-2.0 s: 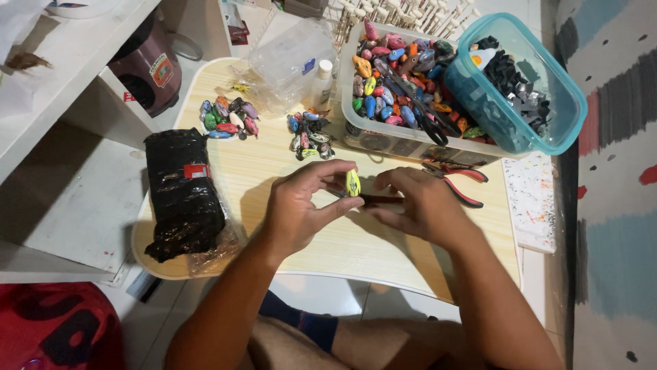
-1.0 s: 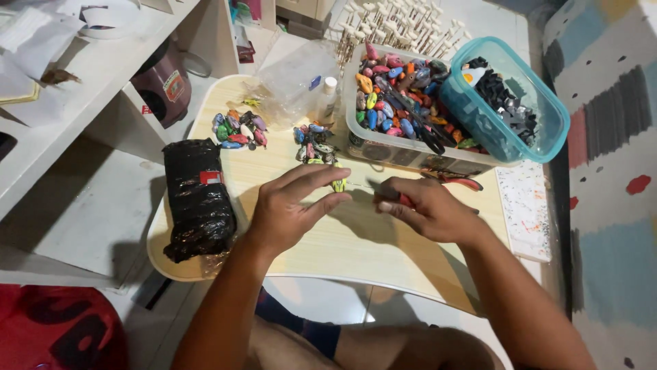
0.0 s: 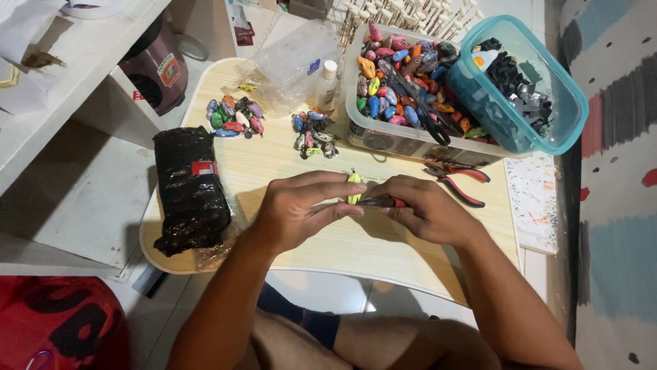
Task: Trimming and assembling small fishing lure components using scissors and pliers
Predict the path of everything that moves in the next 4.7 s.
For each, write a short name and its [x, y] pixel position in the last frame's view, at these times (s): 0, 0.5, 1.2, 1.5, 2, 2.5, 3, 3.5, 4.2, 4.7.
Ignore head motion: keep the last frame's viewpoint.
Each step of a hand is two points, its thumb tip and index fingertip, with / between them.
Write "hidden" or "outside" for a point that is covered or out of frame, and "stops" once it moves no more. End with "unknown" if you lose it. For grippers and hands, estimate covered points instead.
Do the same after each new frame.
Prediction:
yellow frog fishing lure: [354, 188] [359, 197] [386, 233] [381, 214] [348, 176] [349, 176] [348, 177] [349, 183] stops
red-handled needle-nose pliers: [394, 202] [395, 207] [400, 223] [398, 208] [392, 190] [401, 186] [401, 191] [398, 194] stops
left hand: [356, 209]/[359, 190] [358, 218]/[365, 198] [383, 249]/[394, 241] [380, 233]/[389, 213] [353, 192]/[357, 171] [355, 194]/[359, 173] [353, 194]/[358, 175] [354, 197]/[357, 181] [350, 193]/[353, 180] [350, 194]/[352, 183]
right hand: [384, 207]/[373, 199] [385, 211]/[383, 209] [390, 232]/[388, 223] [383, 223]/[388, 210] [389, 200]/[388, 185] [386, 194]/[389, 187] [402, 201]/[399, 188] [402, 204]/[399, 189] stops

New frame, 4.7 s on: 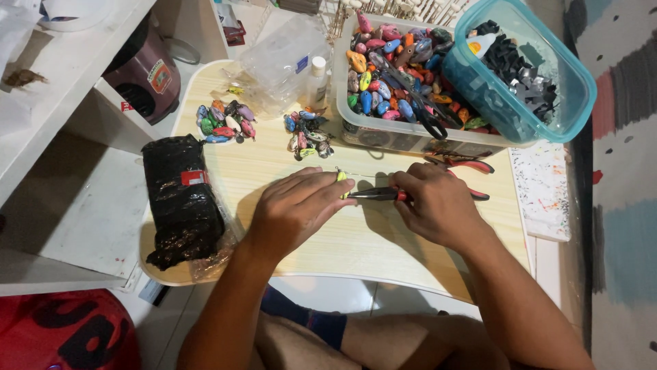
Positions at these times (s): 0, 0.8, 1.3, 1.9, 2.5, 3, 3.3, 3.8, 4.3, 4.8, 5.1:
yellow frog fishing lure: [343, 185] [344, 186] [331, 175] [340, 182] [343, 186] [356, 196] [360, 200] [341, 186] [332, 175] [341, 178] [343, 175]
red-handled needle-nose pliers: [396, 194] [398, 192] [397, 188] [393, 195] [393, 198] [395, 204] [397, 205] [393, 195] [370, 198] [362, 197] [349, 199]
left hand: [346, 195]/[347, 184] [348, 197]/[348, 184] [339, 185]/[338, 169] [347, 195]/[352, 181] [351, 203]/[356, 188] [356, 210]/[352, 164] [359, 212]/[356, 170] [345, 191]/[352, 174] [341, 185]/[337, 161] stops
right hand: [400, 204]/[400, 191] [402, 198]/[404, 183] [396, 199]/[396, 187] [392, 205]/[386, 191] [392, 207]/[389, 198] [388, 217]/[396, 206] [387, 212]/[405, 211] [393, 207]/[394, 188] [378, 209]/[378, 185] [368, 210]/[369, 185] [355, 197]/[353, 170]

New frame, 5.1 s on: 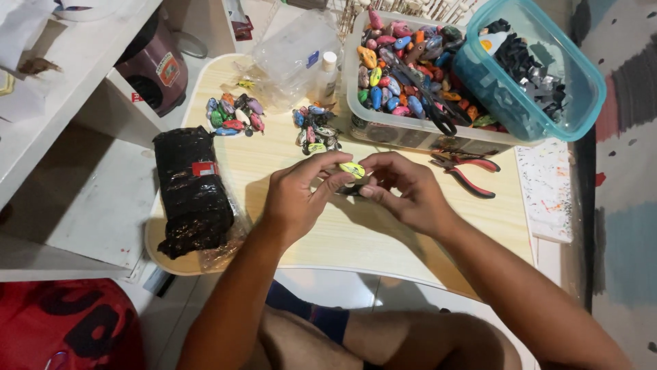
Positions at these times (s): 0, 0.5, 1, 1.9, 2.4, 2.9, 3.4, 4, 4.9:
yellow frog fishing lure: [352, 170] [359, 178] [358, 179] [357, 181] [355, 184] [358, 183] [358, 188] stops
left hand: [350, 175]/[351, 157] [358, 183]/[355, 169] [358, 185]/[359, 169] [356, 188]/[357, 172] [355, 190]/[356, 173] [344, 183]/[350, 165] [349, 193]/[356, 175] [351, 191]/[352, 171] [353, 194]/[348, 181]
right hand: [362, 192]/[361, 165] [370, 188]/[371, 165] [369, 189]/[369, 169] [374, 186]/[371, 170] [366, 195]/[369, 175] [360, 204]/[374, 191] [365, 204]/[379, 188] [364, 203]/[374, 183] [363, 202]/[372, 188]

